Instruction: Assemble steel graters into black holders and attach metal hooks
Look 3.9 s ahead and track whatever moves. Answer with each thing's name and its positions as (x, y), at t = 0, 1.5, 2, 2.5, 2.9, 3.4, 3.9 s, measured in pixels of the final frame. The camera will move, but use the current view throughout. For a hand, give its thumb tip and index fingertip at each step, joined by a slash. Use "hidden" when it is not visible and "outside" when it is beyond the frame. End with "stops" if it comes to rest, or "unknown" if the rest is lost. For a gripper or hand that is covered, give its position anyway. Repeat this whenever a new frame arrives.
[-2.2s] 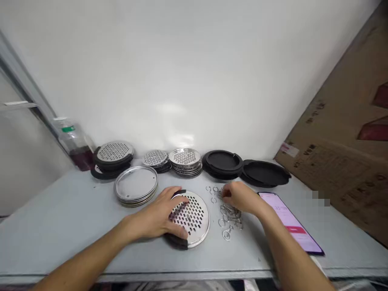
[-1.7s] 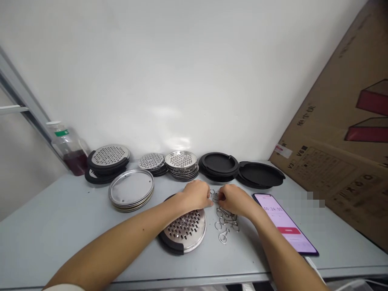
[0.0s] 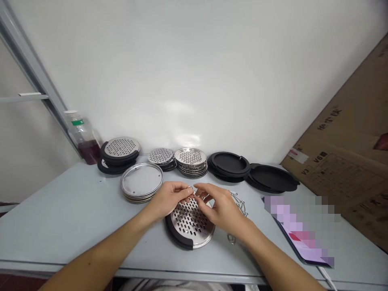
left hand: (196, 190)/(193, 198) (197, 194)/(198, 194) (193, 191)/(198, 185) (195, 193)/(196, 188) (193, 191)/(198, 188) (192, 187)/(194, 180) (191, 190)/(196, 187)
right hand: (198, 197)/(193, 189) (204, 188)/(196, 186) (204, 188)/(196, 186) (203, 189)/(196, 187) stops

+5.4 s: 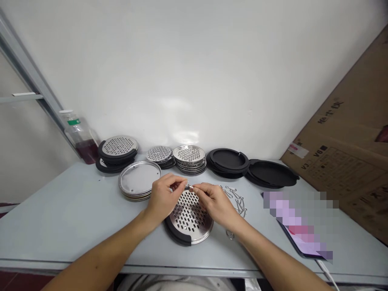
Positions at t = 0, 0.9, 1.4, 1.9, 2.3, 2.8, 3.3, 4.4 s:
steel grater in black holder: (189, 216) (189, 216) (189, 216) (190, 216) (194, 213) (194, 201) (192, 188) (191, 219)
small metal hook: (190, 188) (194, 189) (200, 184) (204, 185) (204, 185) (210, 176) (211, 172) (199, 191)
left hand: (185, 182)/(188, 184) (189, 186)/(193, 184) (198, 209)/(196, 181) (179, 262)/(198, 199) (183, 255)/(202, 198) (178, 222)/(201, 190) (182, 186)/(187, 168) (185, 205)/(179, 198)
right hand: (195, 187)/(195, 202) (195, 196)/(191, 177) (201, 184)/(197, 174) (206, 184)/(204, 186) (205, 183)/(205, 188) (210, 173)/(210, 178) (213, 170)/(212, 175) (202, 191)/(201, 194)

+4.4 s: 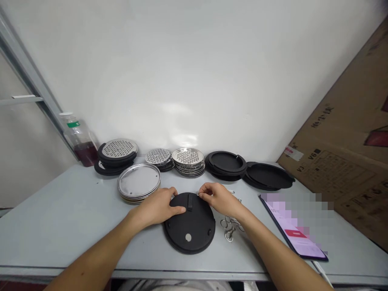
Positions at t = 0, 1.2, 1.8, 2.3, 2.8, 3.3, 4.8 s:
small metal hook: (198, 194) (190, 192) stops
left hand: (184, 208)/(178, 200) (187, 190)/(192, 190) (185, 192)/(190, 192) (182, 192)/(189, 194) (184, 193)/(191, 194) (184, 192)/(190, 194) (185, 196)/(191, 198)
right hand: (201, 194)/(200, 197) (196, 195)/(188, 193) (199, 193)/(195, 196) (198, 196)/(191, 197) (198, 196)/(192, 200) (199, 197)/(192, 199) (199, 198)/(195, 203)

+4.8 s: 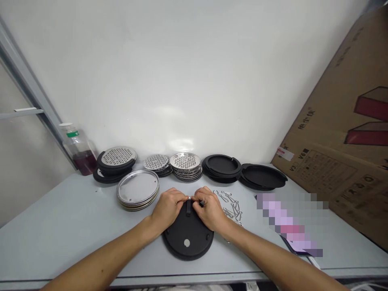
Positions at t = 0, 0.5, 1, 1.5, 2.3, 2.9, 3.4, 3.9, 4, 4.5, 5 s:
steel grater in black holder: (187, 229) (188, 228) (188, 229) (188, 229) (190, 227) (193, 231) (181, 226) (178, 226) (180, 227) (185, 229) (187, 228)
small metal hook: (189, 198) (190, 197) (192, 197) (192, 195) (195, 191) (197, 189) (189, 186) (186, 187) (186, 187) (185, 189) (185, 190)
left hand: (184, 200)/(190, 202) (185, 200)/(193, 200) (184, 200)/(193, 199) (184, 199)/(191, 198) (194, 193)/(199, 195) (196, 187)/(200, 190) (190, 177)/(191, 183) unknown
right hand: (197, 202)/(194, 206) (198, 201)/(195, 204) (199, 201)/(195, 202) (198, 195)/(192, 192) (196, 187)/(196, 186) (197, 183)/(194, 191) (192, 217)/(187, 205) (191, 209)/(189, 211) (190, 207)/(186, 209) (190, 207)/(182, 196) (190, 204)/(184, 192)

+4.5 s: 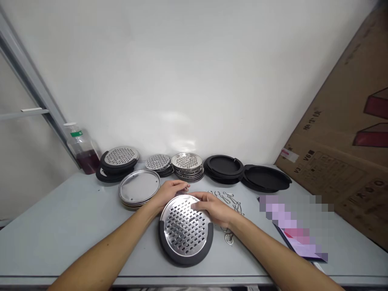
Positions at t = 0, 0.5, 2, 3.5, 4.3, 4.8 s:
steel grater in black holder: (186, 230) (188, 228) (194, 219) (135, 206) (103, 208) (90, 208)
small metal hook: (186, 189) (186, 190) (193, 185) hidden hidden hidden
left hand: (190, 184)/(190, 187) (189, 185)/(191, 187) (190, 186)/(194, 194) (141, 167)/(145, 166) unknown
right hand: (191, 208)/(183, 197) (191, 205)/(186, 193) (198, 187)/(196, 183) (196, 190)/(194, 192) (194, 194)/(192, 196) (194, 193)/(193, 196)

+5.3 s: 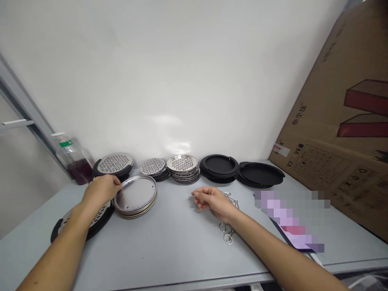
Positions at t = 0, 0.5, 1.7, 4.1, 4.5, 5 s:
round steel plate: (135, 194) (136, 189) (189, 219) (185, 219) stops
left hand: (119, 187)/(119, 188) (118, 178)/(120, 180) (185, 245)/(186, 198) (169, 211)/(183, 211) (169, 211)/(183, 211) (173, 194)/(177, 190)
right hand: (192, 193)/(193, 197) (195, 232)/(187, 199) (204, 243)/(195, 194) unknown

